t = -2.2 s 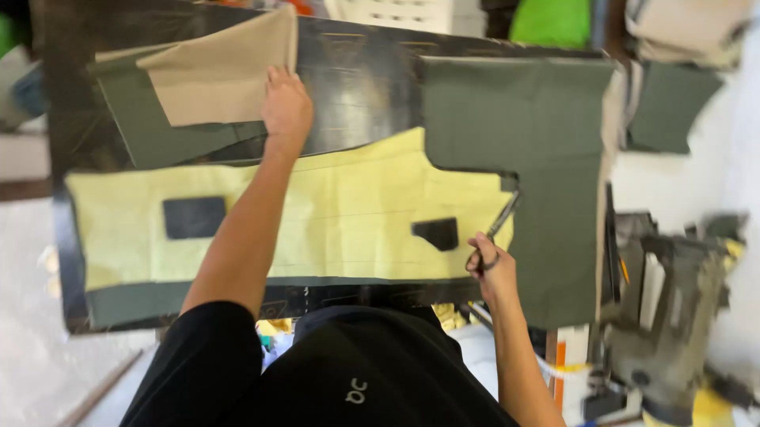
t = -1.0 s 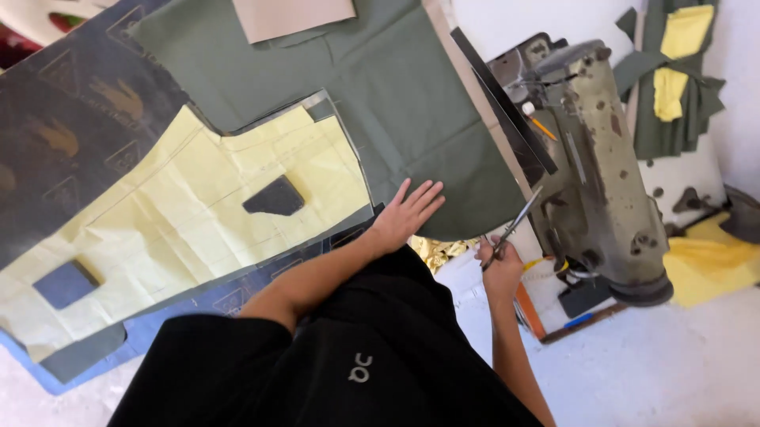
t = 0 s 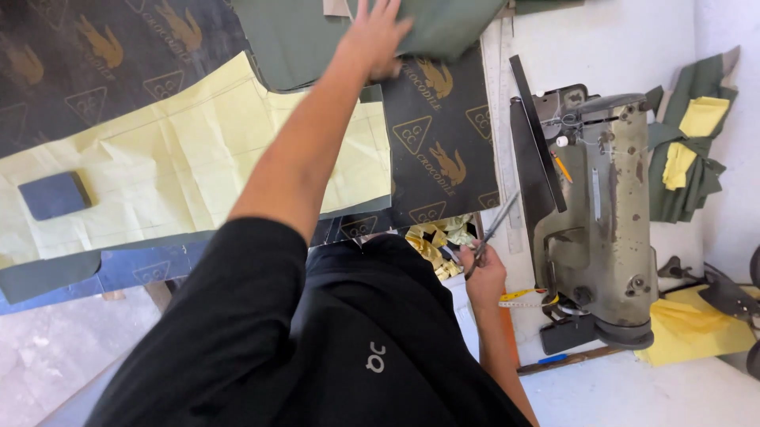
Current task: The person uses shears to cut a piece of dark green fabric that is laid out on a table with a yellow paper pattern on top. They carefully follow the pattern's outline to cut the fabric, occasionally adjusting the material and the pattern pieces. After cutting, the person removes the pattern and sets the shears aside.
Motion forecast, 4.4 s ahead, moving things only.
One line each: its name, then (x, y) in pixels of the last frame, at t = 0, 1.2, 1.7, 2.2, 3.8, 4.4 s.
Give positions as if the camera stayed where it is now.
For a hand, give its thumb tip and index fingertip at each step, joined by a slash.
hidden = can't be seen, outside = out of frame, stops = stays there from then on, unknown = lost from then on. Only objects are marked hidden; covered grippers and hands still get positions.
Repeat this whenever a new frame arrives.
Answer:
metal tailor's shears: (489, 235) (385, 131) (400, 134) (406, 119) (415, 129) (424, 138)
large dark green fabric remnant: (398, 30) (275, 35) stops
left hand: (395, 89)/(404, 41) (226, 205)/(195, 184) (223, 207)/(197, 186) (192, 205)/(163, 191) unknown
right hand: (462, 249)/(468, 244) (373, 161)/(395, 148) (387, 164)/(408, 157) (395, 139)/(417, 128) (415, 154)/(423, 141) (438, 169)/(439, 149)

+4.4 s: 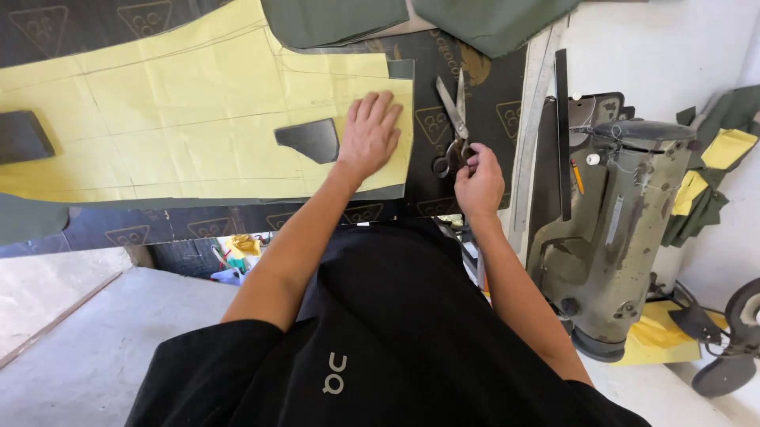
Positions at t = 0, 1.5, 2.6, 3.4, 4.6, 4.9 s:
metal tailor's shears: (458, 133) (431, 191) (412, 195) (404, 201) (363, 209) (363, 207)
left hand: (398, 135)/(399, 108) (396, 201)/(402, 205) (392, 202)/(397, 207) (363, 207)/(371, 205) (339, 210)/(346, 206) (335, 212)/(345, 209)
right hand: (466, 169)/(472, 148) (455, 216)/(447, 199) (433, 220)/(433, 204) (419, 226)/(423, 210) (379, 234)/(386, 221) (378, 231)/(387, 216)

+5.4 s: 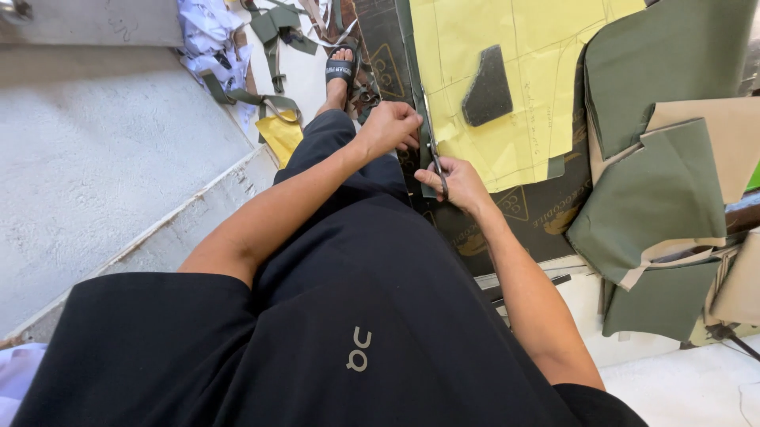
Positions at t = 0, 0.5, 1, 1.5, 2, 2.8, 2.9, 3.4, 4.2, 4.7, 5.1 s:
metal tailor's shears: (433, 149) (430, 139) (425, 121) (423, 108) (418, 89) (413, 52) (411, 61) (410, 36) outside (421, 22) (523, 130)
left hand: (419, 119)/(419, 125) (417, 103)/(416, 111) (413, 86)/(412, 93) (410, 69)/(410, 80) (402, 31)/(405, 47) (396, 7)/(399, 23) outside/(398, 15) outside outside outside outside
right hand: (415, 174)/(425, 179) (410, 158)/(421, 163) (405, 141)/(414, 145) (399, 124)/(409, 127) (394, 114)/(404, 120) (389, 78)/(403, 88) (387, 80)/(402, 89) (384, 56)/(399, 69) outside/(396, 25) (396, 48)/(430, 50) (488, 122)/(530, 139)

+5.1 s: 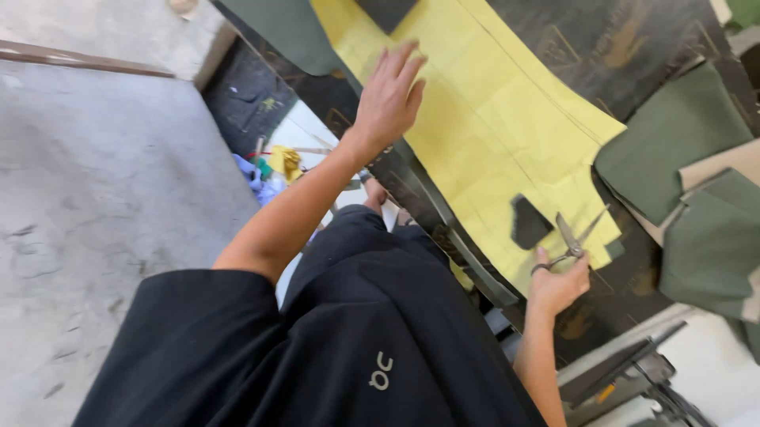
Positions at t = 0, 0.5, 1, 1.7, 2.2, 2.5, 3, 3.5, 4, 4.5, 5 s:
metal tailor's shears: (574, 249) (583, 255) (597, 265) (591, 265) (595, 270) (492, 236) (471, 228) (446, 197) (446, 197) (434, 181) (424, 169)
rectangular dark pattern weight: (387, 9) (393, 4) (404, 38) (398, 18) stops
angular dark pattern weight: (528, 223) (538, 228) (541, 231) (535, 229) stops
narrow dark green fabric scrap: (287, 33) (254, 3) (285, 18) (318, 62) stops
left hand: (413, 81)/(416, 61) (347, 17)/outside (370, 60)/(358, 18) (459, 215)/(465, 198) (458, 220)/(460, 205) (450, 207)/(435, 185) (432, 193)/(422, 187) (418, 171)/(420, 180) (415, 173)/(420, 178) (409, 167)/(416, 173) (400, 149)/(406, 152)
right hand: (541, 250)/(582, 254) (552, 251)/(599, 260) (559, 262)/(600, 264) (564, 269)/(570, 274) (569, 272)/(581, 277) (481, 261)/(490, 253) (474, 257)/(479, 248) (444, 226)/(447, 214) (439, 225)/(449, 219) (428, 210)/(438, 206) (418, 197)/(426, 192)

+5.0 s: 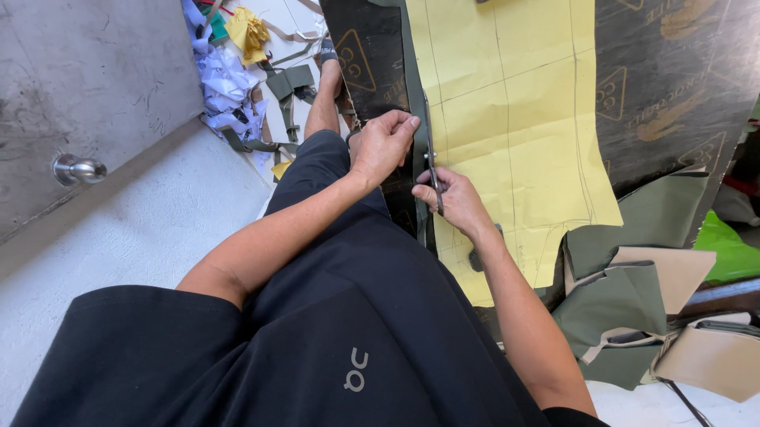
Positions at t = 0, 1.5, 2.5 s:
metal tailor's shears: (430, 158) (426, 102) (417, 61)
left hand: (415, 121)/(419, 128) (406, 77)/(412, 85) outside
right hand: (411, 187)/(419, 182) (401, 135)/(416, 135) (393, 95)/(407, 105)

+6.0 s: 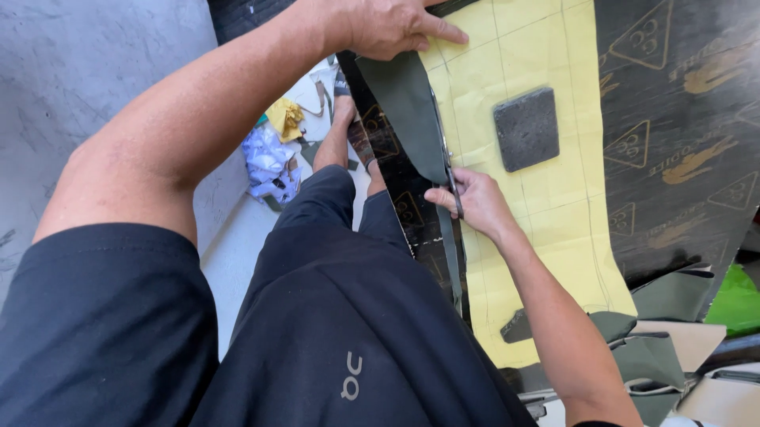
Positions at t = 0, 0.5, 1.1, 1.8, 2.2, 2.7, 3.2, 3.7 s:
metal tailor's shears: (449, 164) (443, 142) (436, 123) (436, 104) (427, 102) (391, 249) (381, 195) (407, 294)
narrow dark green fabric scrap: (406, 109) (406, 109) (406, 109) (406, 109) (404, 104) (344, 86) (338, 68) (293, 16)
left hand: (427, 49)/(468, 38) (425, 42)/(468, 22) (374, 56)/(367, 48) (384, 67)/(368, 52) (380, 66)/(366, 54) (304, 57)/(296, 55) (284, 72)/(275, 66) (242, 33)/(230, 24)
right hand: (424, 197)/(440, 199) (418, 180)/(437, 182) (412, 160)/(435, 168) (414, 146)/(444, 152) (403, 136)/(436, 147) (369, 266)/(365, 264) (347, 204)/(350, 205) (388, 299)/(368, 283)

